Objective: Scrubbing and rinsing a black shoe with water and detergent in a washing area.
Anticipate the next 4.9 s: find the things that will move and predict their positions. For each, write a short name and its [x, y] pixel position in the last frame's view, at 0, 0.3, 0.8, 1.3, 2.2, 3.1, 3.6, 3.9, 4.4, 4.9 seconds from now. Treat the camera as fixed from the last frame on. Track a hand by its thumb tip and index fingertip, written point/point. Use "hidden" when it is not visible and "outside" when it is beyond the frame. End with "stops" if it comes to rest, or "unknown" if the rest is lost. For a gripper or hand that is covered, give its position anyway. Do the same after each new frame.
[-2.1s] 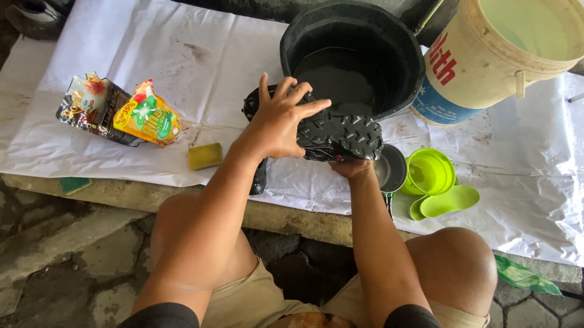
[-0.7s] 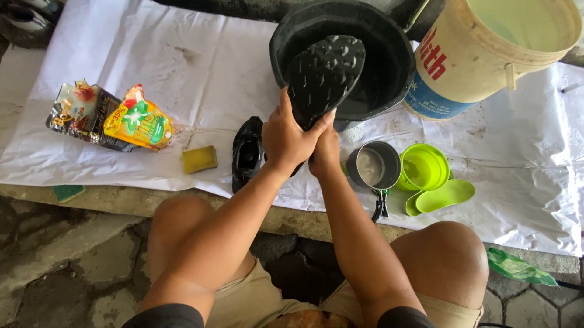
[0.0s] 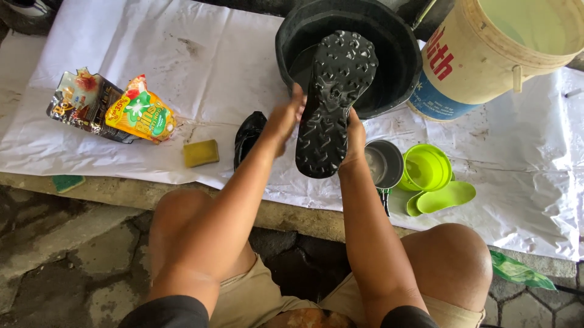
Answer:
black shoe with treaded sole: [334, 102] [337, 100] [338, 108] [345, 113] [343, 92] [345, 96] [323, 87] [335, 84] [343, 88] [341, 109]
left hand: [301, 77]/[308, 98] [308, 76]/[319, 100] [322, 94]/[329, 106] [329, 109]/[336, 109] [310, 83]/[319, 96] [313, 91]/[325, 108] [326, 127]/[311, 96] [318, 136]/[310, 88] [317, 137]/[309, 86] [344, 147]/[317, 111]
right hand: [340, 101]/[328, 101] [350, 92]/[339, 97] [342, 96]/[335, 115] [352, 101]/[346, 118] [359, 80]/[342, 99] [377, 99]/[364, 110] [347, 110]/[338, 108] [345, 115]/[357, 108] [388, 103]/[359, 95] [359, 105]/[348, 123]

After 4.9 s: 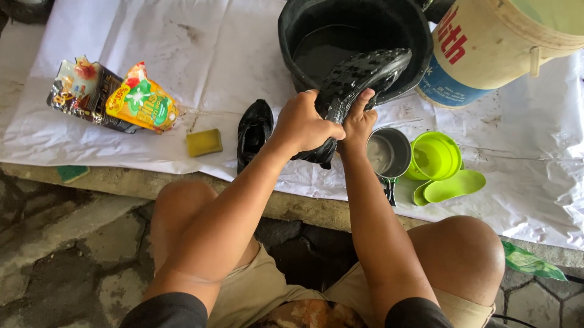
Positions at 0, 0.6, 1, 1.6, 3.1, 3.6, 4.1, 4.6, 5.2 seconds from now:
black shoe with treaded sole: [347, 96] [353, 88] [369, 79] [368, 87] [368, 76] [362, 72] [322, 66] [326, 68] [320, 85]
left hand: [350, 136]/[321, 98] [338, 130]/[315, 86] [331, 128]/[322, 75] [342, 142]/[328, 94] [331, 130]/[321, 76] [334, 125]/[318, 71] [332, 97]/[313, 77] [315, 59]/[307, 75] [294, 81]/[310, 84]
right hand: [365, 91]/[353, 110] [378, 84]/[352, 90] [406, 86]/[363, 72] [374, 85]/[350, 80] [373, 91]/[348, 98] [368, 89]/[353, 99] [391, 95]/[385, 108] [351, 82]/[335, 94] [354, 95]/[342, 104]

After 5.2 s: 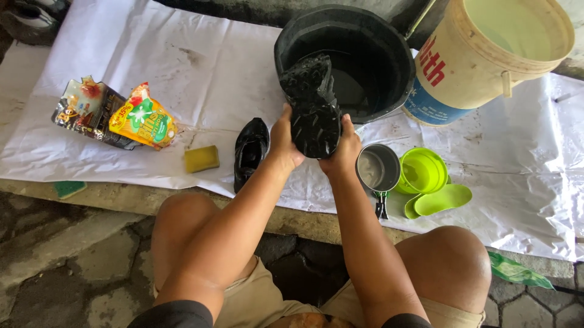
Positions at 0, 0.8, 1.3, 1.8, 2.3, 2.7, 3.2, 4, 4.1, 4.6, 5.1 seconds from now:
black shoe with treaded sole: [312, 105] [319, 99] [355, 126] [356, 133] [354, 131] [339, 144] [309, 165] [326, 175] stops
small metal pot with black handle: [378, 169] [378, 169] [378, 169] [378, 169] [378, 169] [378, 169] [369, 167] [547, 14] [554, 4] [502, 23] [523, 30]
left hand: [288, 101]/[302, 104] [296, 91]/[302, 108] [333, 117]/[325, 117] [326, 143]/[326, 127] [323, 135]/[321, 145] [340, 157]/[330, 130] [313, 168]/[299, 143] [323, 187]/[321, 176] [323, 189]/[324, 175] [326, 195]/[323, 175] [326, 183]/[323, 165]
right hand: [344, 114]/[332, 122] [352, 117]/[335, 122] [363, 155]/[374, 138] [386, 161]/[374, 154] [375, 157]/[371, 148] [360, 161]/[358, 155] [364, 200]/[382, 198] [499, 69]/[502, 70] [527, 55]/[532, 48] [508, 47]/[518, 57] [559, 58]/[546, 51]

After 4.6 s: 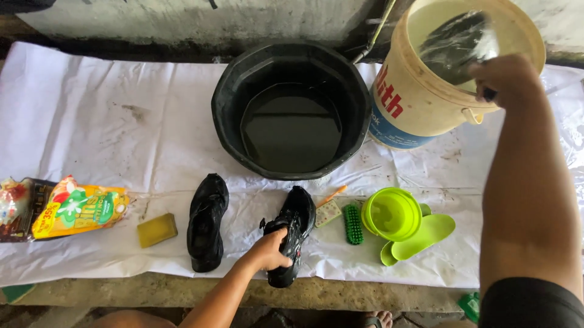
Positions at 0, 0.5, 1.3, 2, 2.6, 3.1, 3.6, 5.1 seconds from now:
black shoe with treaded sole: [291, 232] [291, 230] [215, 254] [194, 217] [205, 214] [208, 222] [181, 212] [221, 230]
small metal pot with black handle: [458, 47] [470, 85] [229, 246] [185, 234] [176, 223] [154, 227] [184, 176] [215, 209]
left hand: [290, 262]/[288, 233] [289, 246]/[287, 221] [221, 241]/[212, 234] [213, 229]/[208, 216] [196, 202]/[190, 194] [220, 219]/[194, 210] [166, 204]/[170, 208] [209, 248]/[204, 187]
right hand: [470, 72]/[483, 82] [517, 114]/[503, 102] [286, 254]/[286, 236] [251, 235]/[257, 209] [239, 229]/[248, 198] [238, 225]/[237, 195] [258, 187]/[258, 162] [238, 244]/[243, 229]

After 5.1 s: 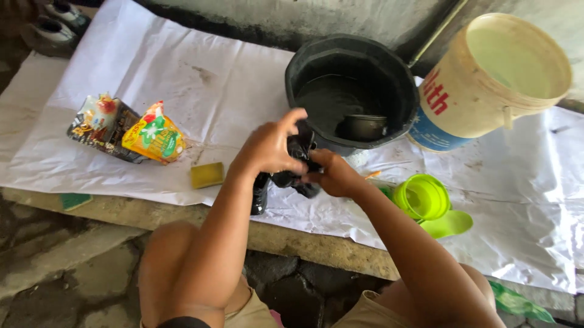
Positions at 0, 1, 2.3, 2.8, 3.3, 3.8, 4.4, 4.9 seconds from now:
black shoe with treaded sole: [299, 159] [314, 140] [297, 124] [313, 128] [317, 119] [328, 144] [317, 153] [322, 127]
left hand: [300, 162]/[303, 114] [308, 168]/[299, 137] [313, 147]/[284, 126] [329, 153]/[302, 130] [318, 158]/[297, 125] [327, 176]/[308, 142] [292, 156]/[320, 138] [330, 111]/[314, 124]
right hand: [302, 182]/[309, 170] [315, 171]/[313, 166] [326, 117]/[305, 134] [327, 135]/[329, 135] [373, 119]/[339, 126] [357, 124]/[346, 130] [352, 140]/[337, 141] [339, 132]/[333, 133]

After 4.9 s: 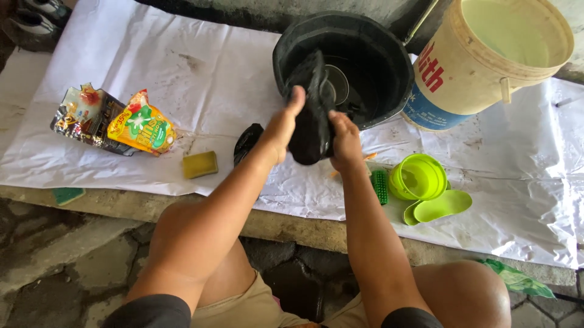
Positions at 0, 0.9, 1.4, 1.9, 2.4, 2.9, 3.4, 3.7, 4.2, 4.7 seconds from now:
black shoe with treaded sole: [310, 108] [314, 88] [341, 83] [348, 101] [329, 90] [340, 105] [344, 111] [343, 116] [342, 105] [359, 113]
left hand: [313, 88]/[302, 105] [327, 123]/[285, 93] [329, 128]/[309, 74] [326, 140]/[322, 83] [311, 127]/[303, 72] [316, 143]/[318, 83] [345, 148]/[322, 105] [347, 150]/[322, 108] [339, 141]/[318, 90] [346, 147]/[334, 94]
right hand: [328, 112]/[323, 114] [321, 128]/[328, 115] [322, 127]/[308, 134] [296, 146]/[297, 152] [316, 137]/[336, 108] [351, 128]/[345, 116] [349, 115]/[369, 110] [355, 111]/[357, 117] [359, 121]/[344, 129] [393, 155]/[395, 141]

